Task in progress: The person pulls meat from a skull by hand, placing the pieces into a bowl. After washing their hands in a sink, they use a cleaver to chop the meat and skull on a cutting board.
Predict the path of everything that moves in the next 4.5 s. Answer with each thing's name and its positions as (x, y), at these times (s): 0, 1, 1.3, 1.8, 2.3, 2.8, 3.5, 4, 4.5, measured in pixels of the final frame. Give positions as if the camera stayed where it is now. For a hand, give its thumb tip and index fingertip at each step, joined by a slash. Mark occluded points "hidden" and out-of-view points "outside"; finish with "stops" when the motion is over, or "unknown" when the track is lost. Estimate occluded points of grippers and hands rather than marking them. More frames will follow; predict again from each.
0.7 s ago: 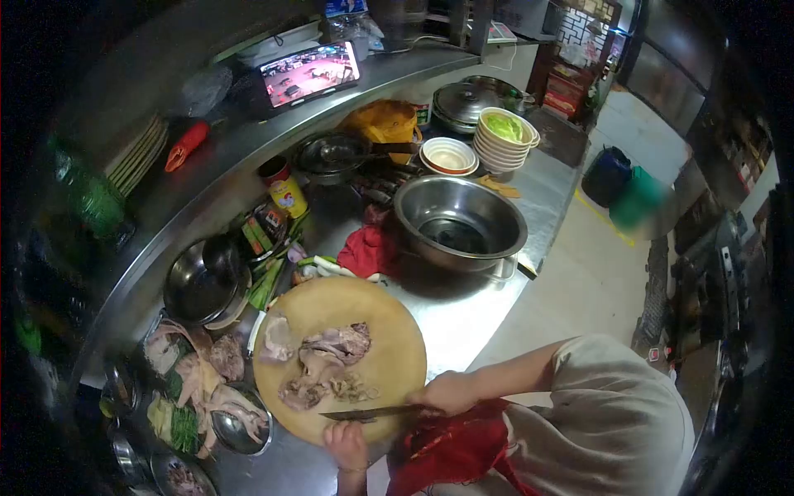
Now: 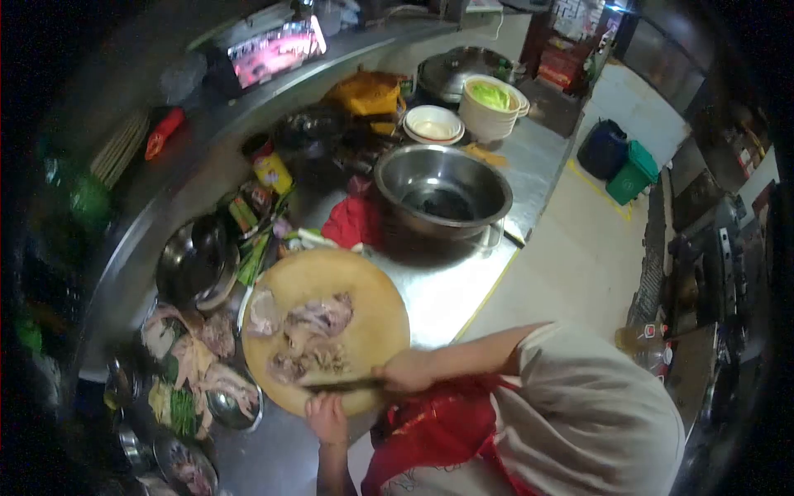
dark steel cleaver: (344, 386) (365, 346) (364, 349) (364, 349) (367, 349) (334, 379) (337, 365) (322, 373) (299, 369)
small pinkish-brown chunk of meat: (287, 368) (303, 398) (311, 402) (299, 396) (309, 398) (328, 389) (313, 382) (313, 375) (310, 387)
left hand: (336, 399)/(334, 396) (313, 413)/(287, 404) (328, 413)/(295, 397) (310, 399)/(289, 387) (322, 406)/(298, 388) (342, 394)/(328, 387) (312, 386)/(303, 382) (316, 376)/(304, 373) (314, 386)/(308, 382)
right hand: (389, 389)/(383, 377) (414, 369)/(414, 355) (414, 368)/(412, 355) (415, 368)/(414, 356) (417, 370)/(413, 356) (399, 389)/(386, 372) (394, 378)/(386, 363) (383, 376)/(371, 369) (351, 380)/(344, 371)

